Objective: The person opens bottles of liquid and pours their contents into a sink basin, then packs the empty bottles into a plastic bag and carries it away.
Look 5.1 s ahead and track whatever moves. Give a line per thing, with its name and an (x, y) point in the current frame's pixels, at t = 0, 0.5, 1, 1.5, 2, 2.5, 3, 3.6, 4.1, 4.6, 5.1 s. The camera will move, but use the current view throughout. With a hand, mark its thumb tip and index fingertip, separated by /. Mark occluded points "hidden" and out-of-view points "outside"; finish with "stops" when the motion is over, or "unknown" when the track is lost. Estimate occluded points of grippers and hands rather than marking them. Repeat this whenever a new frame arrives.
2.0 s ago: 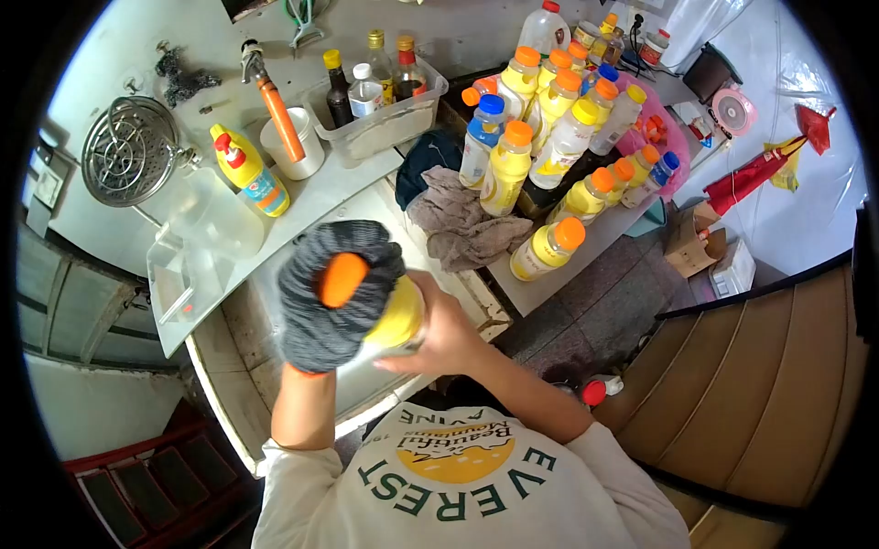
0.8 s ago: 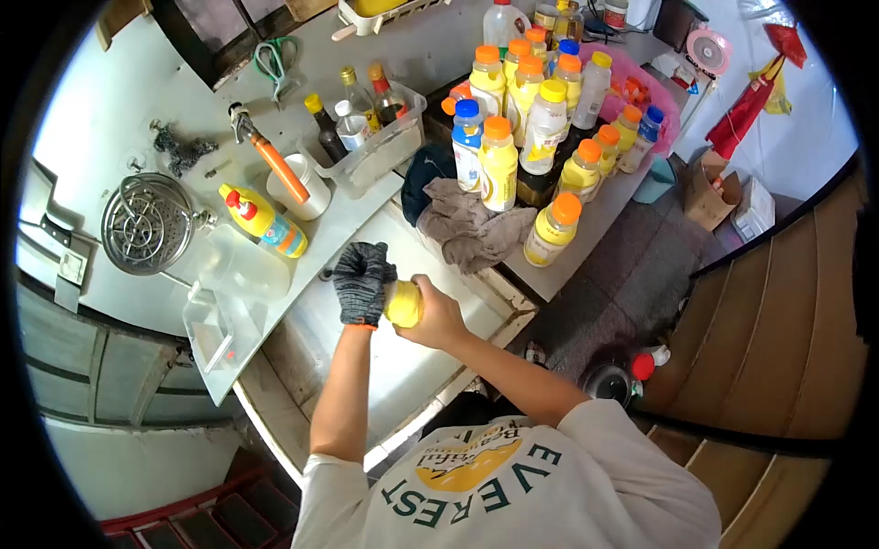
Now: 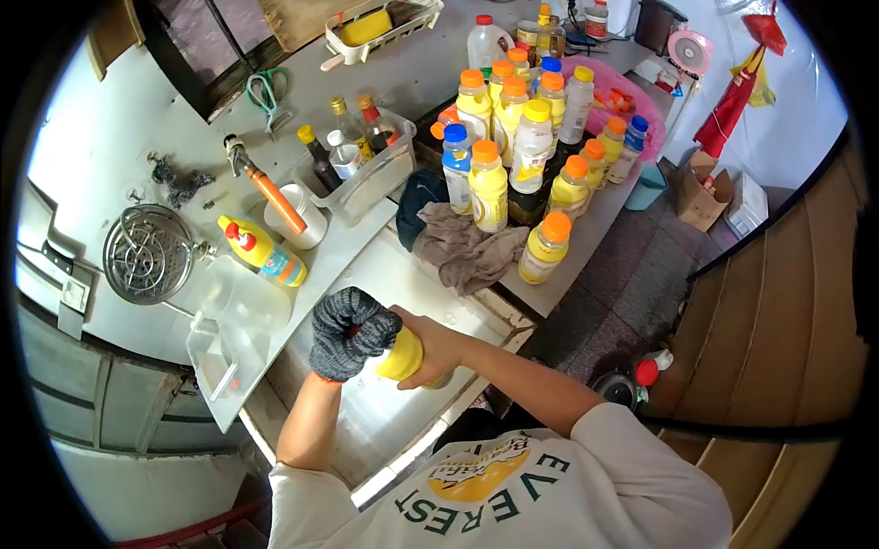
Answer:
yellow-label plastic bottle: (400, 354) (409, 328) (439, 355) (458, 347) (465, 345) (464, 349) (464, 349) (480, 351) (481, 352) (465, 334) (451, 331)
orange bottle cap: (353, 331) (381, 319) (384, 336) (372, 363) (374, 370) (376, 373) (381, 379) (377, 371) (375, 378) (372, 370) (386, 329)
left hand: (388, 321)/(378, 321) (371, 295)/(373, 288) (395, 355)/(388, 322) (367, 363)/(365, 356) (365, 361)/(368, 360) (365, 363)/(369, 363) (371, 370)/(376, 368) (380, 374)/(373, 366) (367, 374)/(367, 367) (380, 379)/(370, 362) (387, 341)/(382, 321)
right hand: (403, 386)/(379, 326) (404, 353)/(413, 306) (452, 373)/(452, 334) (476, 357)/(474, 335) (474, 351)/(473, 337) (472, 356)/(465, 331) (474, 358)/(469, 335) (469, 362)/(467, 346) (466, 358)/(466, 346) (483, 354)/(482, 327) (458, 355)/(458, 315)

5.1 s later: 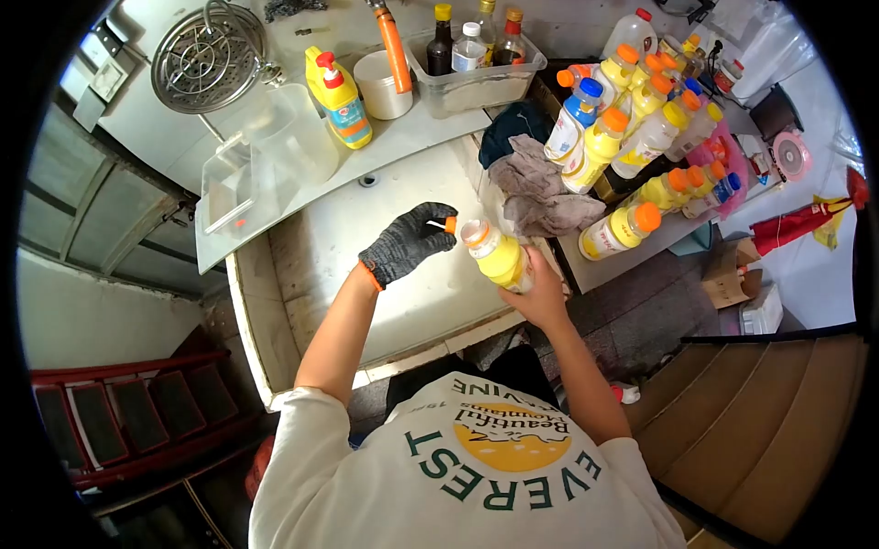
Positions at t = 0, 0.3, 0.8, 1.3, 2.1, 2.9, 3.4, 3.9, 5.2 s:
yellow-label plastic bottle: (503, 261) (501, 258) (495, 290) (464, 249) (453, 254) (558, 82) (549, 90) stops
orange bottle cap: (450, 225) (458, 234) (453, 253) (442, 238) (423, 212) (533, 96) (567, 64) stops
yellow-label plastic bottle: hidden hidden hidden hidden hidden hidden (692, 132) (692, 132) (444, 260)
left hand: (451, 238)/(451, 216) (458, 248)/(459, 226) (451, 271)/(462, 235) (431, 207)/(418, 221) (458, 221)/(442, 192) (582, 65)/(560, 41) (575, 46)/(557, 46) (519, 44)/(506, 46) (529, 248)/(496, 196)
right hand: (503, 287)/(523, 247) (514, 281)/(527, 239) (508, 322)/(489, 275) (489, 273)/(500, 230) (478, 293)/(462, 237) (764, 219)/(767, 213) (716, 161)/(715, 154) (691, 162)/(692, 154) (526, 247)/(519, 181)

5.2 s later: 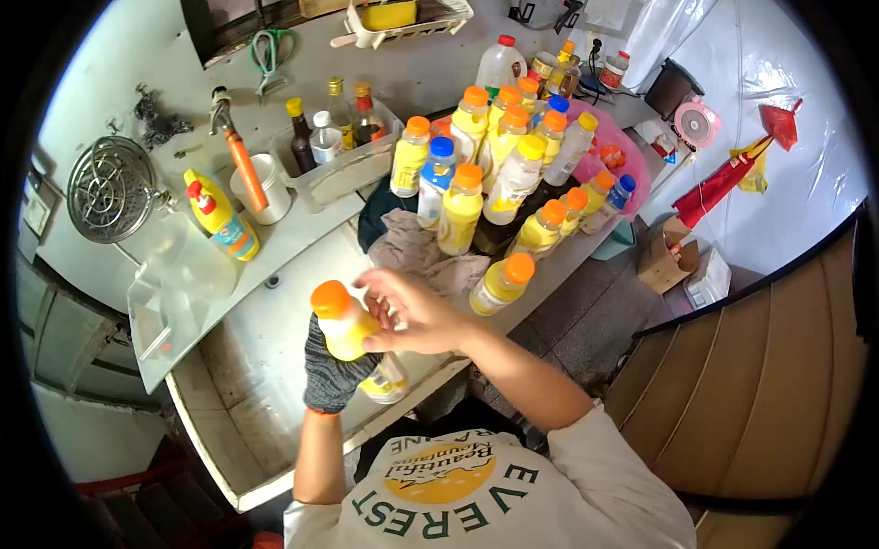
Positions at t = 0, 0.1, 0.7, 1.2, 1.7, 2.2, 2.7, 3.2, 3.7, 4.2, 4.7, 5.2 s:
yellow-label plastic bottle: (357, 343) (354, 339) (355, 406) (340, 396) (325, 403) (316, 380) (363, 331) (364, 298) (344, 271) (346, 280) (350, 305) (354, 330)
orange bottle cap: (330, 298) (300, 307) (239, 406) (263, 417) (305, 435) (337, 335) (353, 294) (352, 253) hidden hidden hidden hidden
left hand: (384, 346)/(346, 302) (355, 346)/(323, 314) (276, 438)/(270, 407) (317, 417)/(310, 416) (387, 428)/(366, 411) (377, 355)/(351, 365) (326, 298)/(323, 272) (358, 379)/(309, 348) (240, 384)/(213, 348) (245, 342)/(259, 328) (303, 329)/(336, 319) (338, 331)/(369, 323)
right hand: (370, 353)/(358, 287) (364, 389)/(358, 320) (325, 464)/(279, 409) (339, 441)/(307, 385) (405, 469)/(301, 396) (388, 411)/(342, 351) (370, 372)/(366, 318) (339, 246)/(358, 256) (331, 205)/(352, 228) (292, 221)/(313, 235) (299, 401)/(310, 384) (363, 437)/(370, 418)

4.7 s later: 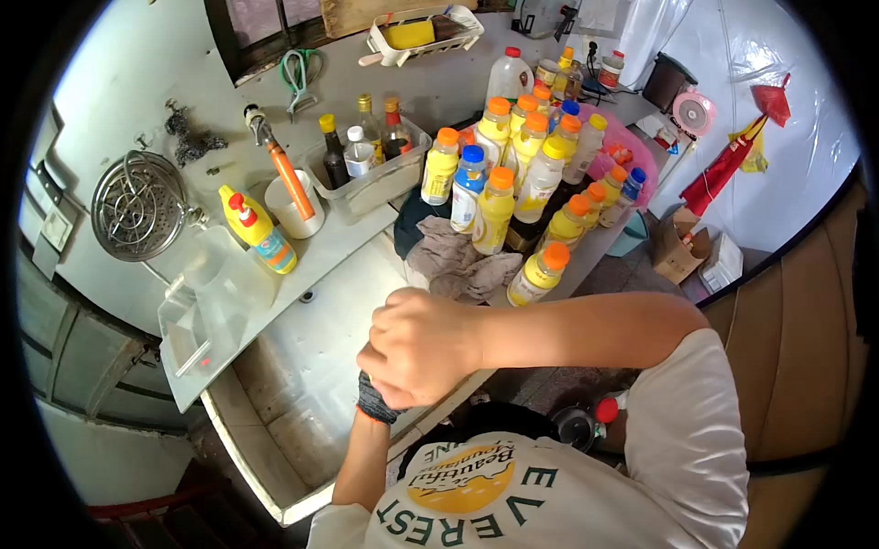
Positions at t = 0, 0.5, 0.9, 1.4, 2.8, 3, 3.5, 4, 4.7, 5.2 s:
yellow-label plastic bottle: (377, 322) (397, 338) (412, 350) (367, 355) (326, 324) (333, 311) (353, 292) (346, 278) (351, 314) (356, 332)
orange bottle cap: hidden hidden hidden (374, 322) (464, 348) stops
left hand: (361, 327)/(393, 315) (394, 327)/(423, 318) (382, 336)/(408, 326) (334, 370)/(359, 357) (325, 327)/(299, 316) (339, 317)/(318, 297) (354, 295)/(337, 269) (351, 284)/(328, 252) (350, 301)/(324, 278) (359, 328)/(331, 301)
right hand: (383, 380)/(395, 361) (446, 408)/(455, 387) (425, 329)/(417, 313) (362, 311)/(377, 296) (460, 356)/(459, 339) (458, 356)/(457, 339) (463, 357)/(459, 342) stops

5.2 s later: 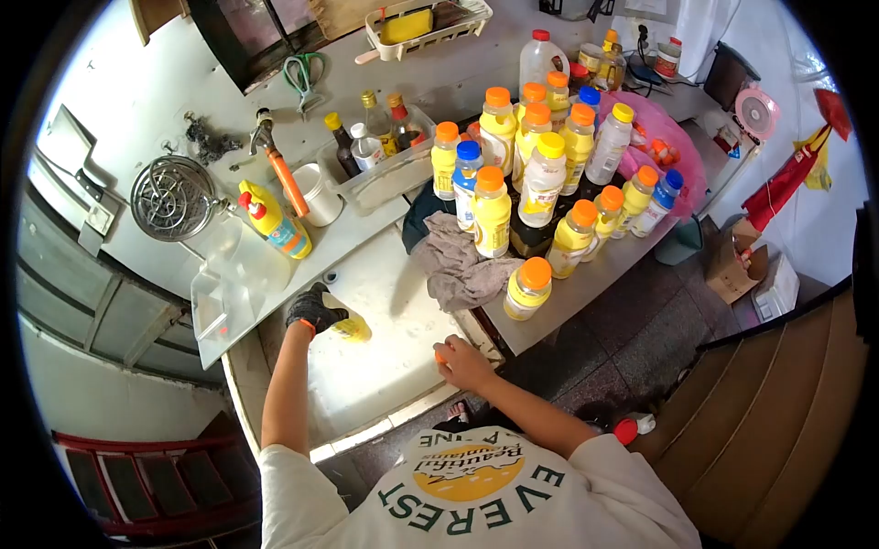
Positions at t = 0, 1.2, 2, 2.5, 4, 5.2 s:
yellow-label plastic bottle: (345, 321) (353, 334) (353, 344) (347, 353) (633, 139) (633, 139)
orange bottle cap: (441, 357) (332, 311) (350, 332) (366, 352) (663, 160) (663, 160)
orange-label plastic bottle: hidden hidden hidden hidden (658, 150) (672, 89)
left hand: (345, 318)/(326, 290) (312, 348)/(336, 342) (300, 356)/(318, 350) (308, 344)/(326, 335) (429, 260)/(409, 234) (452, 289)/(446, 289)
right hand: (442, 366)/(440, 352) (352, 320)/(335, 292) (359, 344)/(353, 318) (358, 361)/(374, 340) (648, 153)/(644, 148) (679, 73)/(681, 71)

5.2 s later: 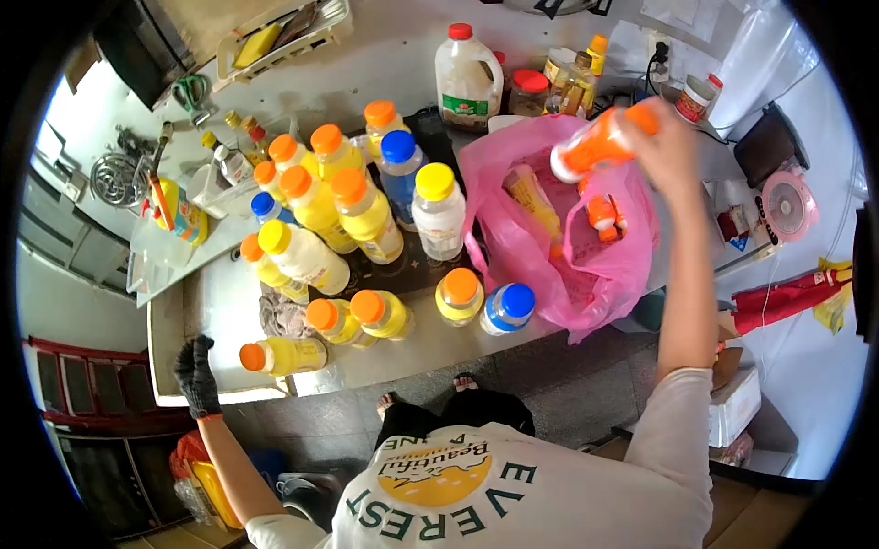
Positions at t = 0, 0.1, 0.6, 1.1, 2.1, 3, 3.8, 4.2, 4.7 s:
orange-label plastic bottle: (599, 143) (610, 104) (118, 340) (148, 380) (202, 350) (158, 359) (191, 359) (218, 361) (239, 363)
orange bottle cap: (646, 118) (697, 83) (106, 329) (120, 355) (181, 332) hidden (166, 340) (172, 306) (204, 337)
left hand: (199, 343)/(203, 338) (189, 329)/(190, 320) (138, 353)/(127, 300) (109, 355)/(125, 328) (177, 303)/(177, 308) (128, 335)/(136, 334) (170, 352)/(169, 333) (176, 318)/(175, 300) (207, 348)/(207, 335)
right hand: (619, 117)/(637, 113) (667, 76)/(673, 69) (104, 372)/(92, 317) (167, 403)/(160, 370) (208, 368)/(218, 345) (169, 376)/(169, 346) (200, 373)/(209, 353) (221, 384)/(231, 367) (243, 380)/(248, 367)

